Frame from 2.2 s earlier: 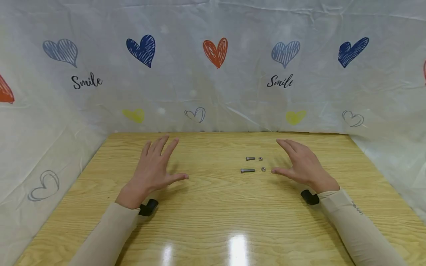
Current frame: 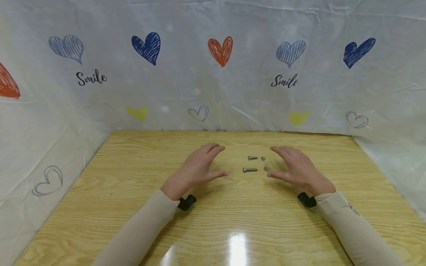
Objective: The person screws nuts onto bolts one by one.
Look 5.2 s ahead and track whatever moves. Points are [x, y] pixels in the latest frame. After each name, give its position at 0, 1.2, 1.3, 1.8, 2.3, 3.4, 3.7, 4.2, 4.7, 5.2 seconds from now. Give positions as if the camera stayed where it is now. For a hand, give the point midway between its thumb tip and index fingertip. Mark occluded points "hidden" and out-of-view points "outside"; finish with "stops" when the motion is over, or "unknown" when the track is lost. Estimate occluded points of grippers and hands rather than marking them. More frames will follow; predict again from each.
left hand: [214, 160] [230, 165] [231, 166] [233, 167] [234, 168] [233, 173] [233, 172] [233, 170] [230, 168] [226, 168]
right hand: [256, 160] [251, 164] [250, 164] [250, 166] [250, 166] [250, 169] [250, 169] [250, 168] [248, 166] [244, 164]

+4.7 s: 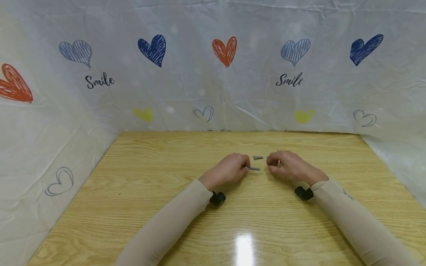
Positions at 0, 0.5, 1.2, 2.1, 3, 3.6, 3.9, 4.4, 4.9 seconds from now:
long silver bolt: [253, 168] [248, 169] [243, 166] [235, 162] stops
silver hex nut: [270, 166] [265, 164] [257, 163] [251, 162] [249, 162] stops
left hand: [235, 168] [231, 168] [226, 166] [219, 162] stops
right hand: [253, 166] [249, 164] [241, 162] [236, 161] [234, 161] stops

